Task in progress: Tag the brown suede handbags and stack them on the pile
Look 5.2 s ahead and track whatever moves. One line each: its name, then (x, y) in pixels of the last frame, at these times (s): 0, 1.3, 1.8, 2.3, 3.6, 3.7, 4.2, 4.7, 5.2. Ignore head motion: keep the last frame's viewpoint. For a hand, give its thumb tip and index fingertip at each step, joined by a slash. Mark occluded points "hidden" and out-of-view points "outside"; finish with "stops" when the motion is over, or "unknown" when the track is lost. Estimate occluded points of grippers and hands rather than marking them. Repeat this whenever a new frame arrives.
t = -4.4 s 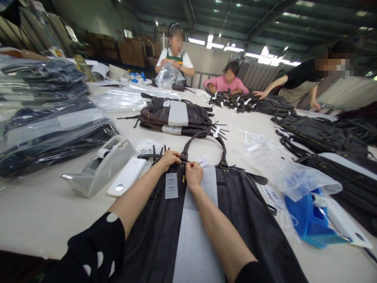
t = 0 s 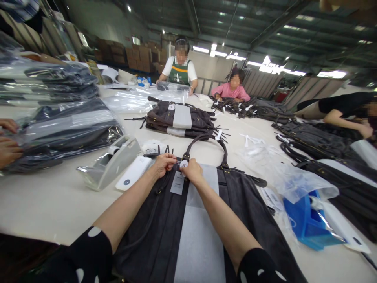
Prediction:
white hang tag with string: (184, 164) (178, 165) (178, 165) (174, 167) (173, 184) stops
left hand: (177, 162)/(175, 160) (177, 168)/(177, 166) (176, 160)/(176, 165) (171, 166)/(171, 170) (155, 206)/(156, 207) (156, 206)/(157, 205) (157, 206)/(147, 198) (163, 205)/(156, 202) (159, 204)/(157, 200)
right hand: (183, 169)/(189, 163) (179, 161)/(176, 165) (181, 164)/(183, 161) (187, 164)/(188, 161) (262, 216)/(254, 220) (261, 216)/(253, 219) (257, 215)/(260, 225) (223, 205)/(229, 207) (162, 186)/(165, 181)

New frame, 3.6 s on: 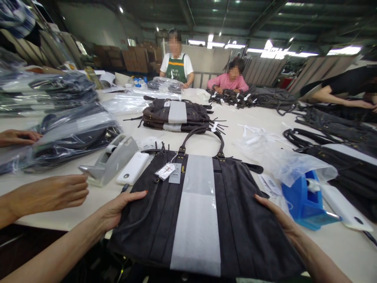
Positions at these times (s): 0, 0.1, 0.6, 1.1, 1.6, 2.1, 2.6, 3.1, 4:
left hand: (148, 194)/(151, 196) (150, 194)/(152, 194) (152, 195)/(144, 189) (158, 194)/(153, 192) (155, 194)/(154, 191) (148, 184)/(149, 188) (155, 178)/(158, 183) (165, 175)/(170, 163) (165, 166)/(172, 161)
right hand: (253, 199)/(246, 203) (252, 199)/(246, 202) (250, 199)/(253, 209) (211, 189)/(218, 191) (157, 177)/(161, 174) (158, 163)/(164, 170) (163, 169)/(165, 171) (168, 168)/(170, 168) (157, 172)/(162, 169)

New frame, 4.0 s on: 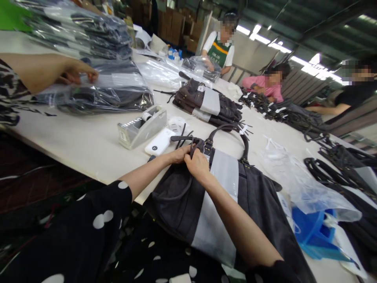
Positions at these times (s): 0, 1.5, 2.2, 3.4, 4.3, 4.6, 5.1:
dark brown suede handbag: (220, 201) (219, 199) (224, 201) (225, 194) (227, 190) (225, 190) (221, 188)
left hand: (195, 153)/(201, 151) (173, 202)/(168, 209) (181, 190)/(182, 180) (212, 158)/(212, 156) (212, 161)/(212, 159) (212, 161)/(211, 158) (212, 160)/(207, 157)
right hand: (189, 157)/(192, 155) (178, 159)/(184, 154) (171, 169)/(175, 154) (277, 222)/(275, 204) (284, 190)/(286, 190) (281, 190)/(283, 189) (274, 194)/(272, 194)

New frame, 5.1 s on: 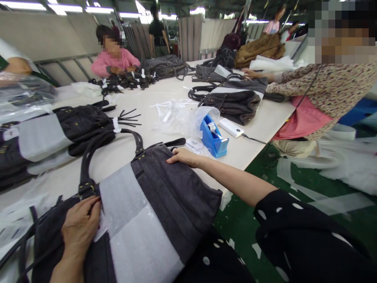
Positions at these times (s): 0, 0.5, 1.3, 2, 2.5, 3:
dark brown suede handbag: (131, 214) (130, 217) (135, 231) (134, 231) (139, 232) (123, 236)
left hand: (100, 200)/(100, 198) (100, 203)/(105, 194) (96, 204)/(102, 199) (29, 251)/(35, 239) outside outside
right hand: (167, 161)/(170, 159) (194, 179)/(195, 171) (158, 181)/(146, 167) (171, 179)/(171, 166) (184, 176)/(188, 176) (176, 173)/(179, 179)

